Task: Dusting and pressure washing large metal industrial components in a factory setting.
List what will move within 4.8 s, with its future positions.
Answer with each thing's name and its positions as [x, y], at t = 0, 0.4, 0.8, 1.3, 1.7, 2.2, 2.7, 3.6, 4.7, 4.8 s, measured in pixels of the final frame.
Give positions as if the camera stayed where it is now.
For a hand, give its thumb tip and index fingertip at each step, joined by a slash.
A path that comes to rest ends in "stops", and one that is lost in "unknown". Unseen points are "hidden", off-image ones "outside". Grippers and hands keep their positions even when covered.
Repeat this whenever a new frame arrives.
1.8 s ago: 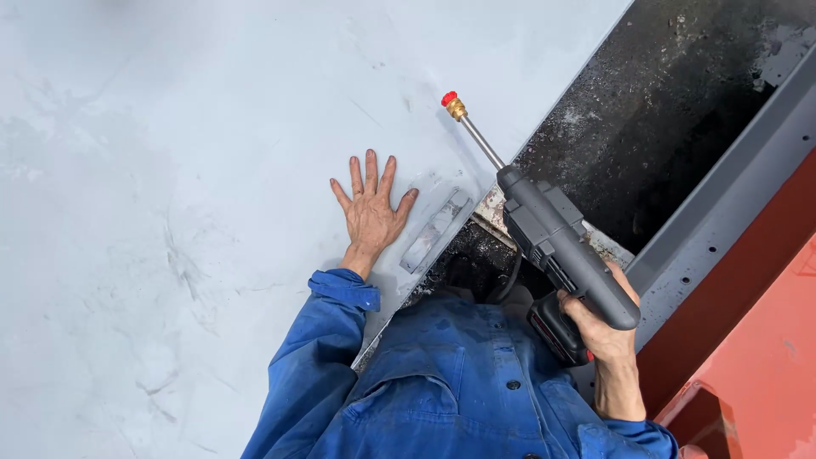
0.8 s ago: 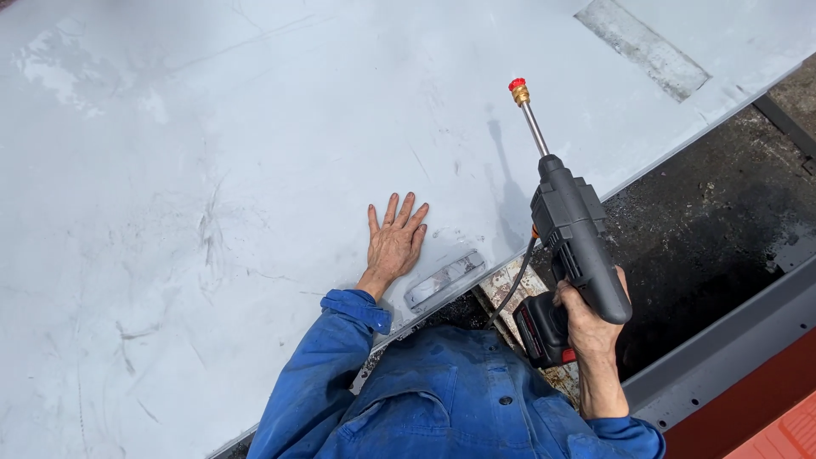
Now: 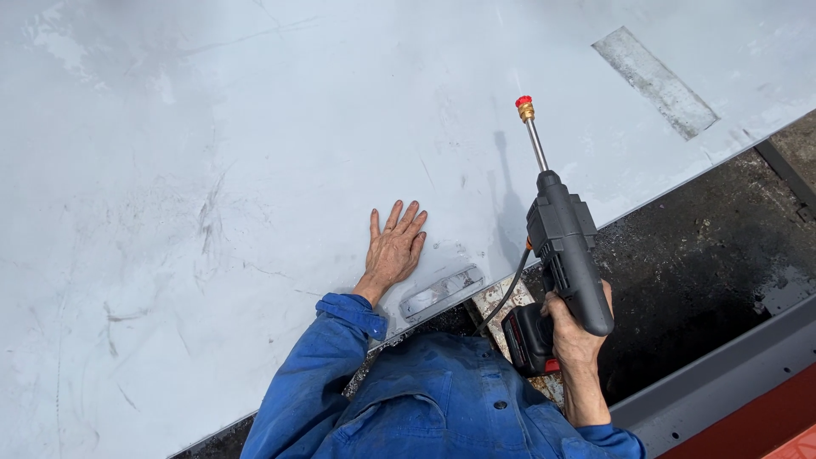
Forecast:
black cordless pressure washer gun: [562, 235] [543, 235] [561, 231] [564, 223] [576, 220] [595, 221] [598, 221] [578, 277] [625, 284] [643, 290]
right hand: [551, 294]/[574, 274] [539, 297]/[560, 276] [549, 290]/[571, 271] [548, 282]/[572, 266] [555, 278]/[581, 264] [567, 274]/[594, 264] [569, 277]/[597, 267] [556, 331]/[584, 318] [590, 332]/[620, 325] [605, 336]/[636, 329]

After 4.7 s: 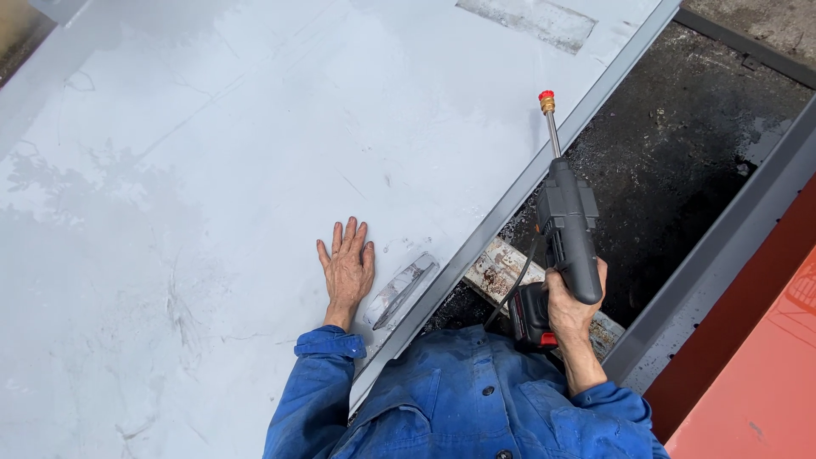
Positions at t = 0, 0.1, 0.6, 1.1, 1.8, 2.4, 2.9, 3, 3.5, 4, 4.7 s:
black cordless pressure washer gun: [566, 214] [583, 213] [622, 209] [680, 204] [661, 199] [669, 196] [671, 187] [665, 187] [628, 188] [649, 183] [644, 173]
right hand: [554, 271]/[577, 254] [567, 270]/[591, 252] [595, 264]/[623, 250] [635, 256]/[665, 243] [628, 252]/[657, 241] [631, 249]/[656, 235] [637, 244]/[660, 229] [634, 244]/[660, 229] [610, 247]/[634, 229] [622, 240]/[650, 224] [616, 230]/[646, 215]

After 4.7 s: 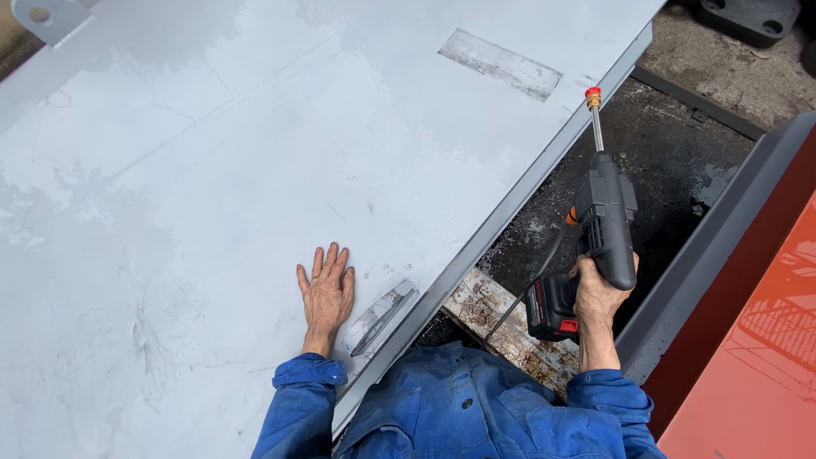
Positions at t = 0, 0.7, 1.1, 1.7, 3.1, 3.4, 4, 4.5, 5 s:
black cordless pressure washer gun: [606, 207] [577, 207] [575, 205] [591, 185] [559, 166] [551, 162] [545, 162] [590, 173] [552, 196]
right hand: [584, 258]/[609, 244] [566, 261]/[586, 244] [564, 258]/[583, 241] [575, 239]/[595, 221] [552, 222]/[571, 203] [546, 218]/[563, 201] [541, 216]/[559, 199] [570, 226]/[589, 209] [552, 250]/[566, 232]

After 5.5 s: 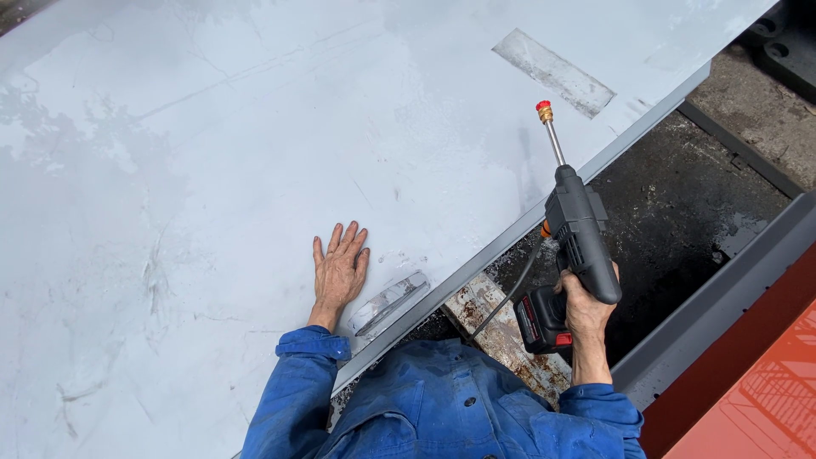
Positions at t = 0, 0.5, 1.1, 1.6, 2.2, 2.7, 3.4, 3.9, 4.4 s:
black cordless pressure washer gun: [576, 219] [555, 217] [567, 205] [568, 196] [559, 188] [560, 185] [607, 206] [667, 251] [610, 258]
right hand: [565, 273]/[585, 258] [555, 272]/[570, 254] [558, 261]/[578, 243] [554, 249]/[573, 235] [548, 241]/[565, 227] [549, 239]/[567, 226] [580, 257]/[600, 245] [620, 290]/[643, 286] [593, 311]/[616, 298]

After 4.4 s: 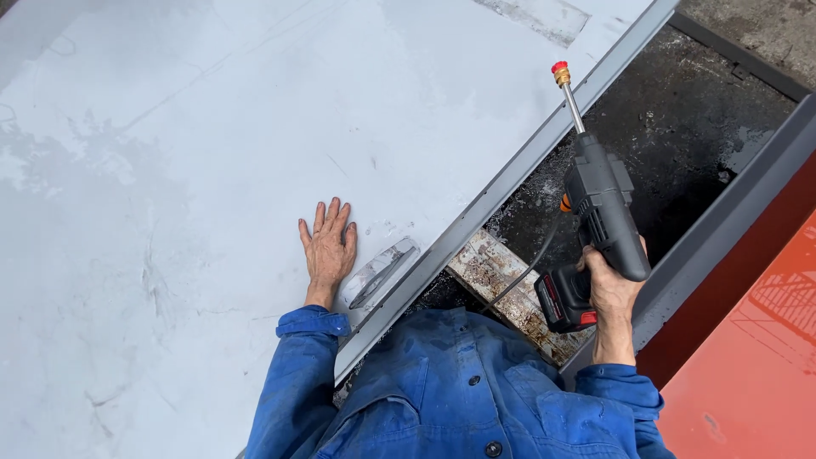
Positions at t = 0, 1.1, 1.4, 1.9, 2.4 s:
black cordless pressure washer gun: [599, 193] [500, 200] [502, 185] [490, 180] [476, 188]
left hand: [351, 227]/[348, 207] [358, 248]/[352, 234] [326, 257]/[354, 240] [332, 259]/[365, 248] [329, 260]/[356, 247]
right hand: [587, 249]/[609, 233] [537, 255]/[536, 216] [530, 239]/[531, 208] [520, 233]/[521, 201] [512, 240]/[509, 207]

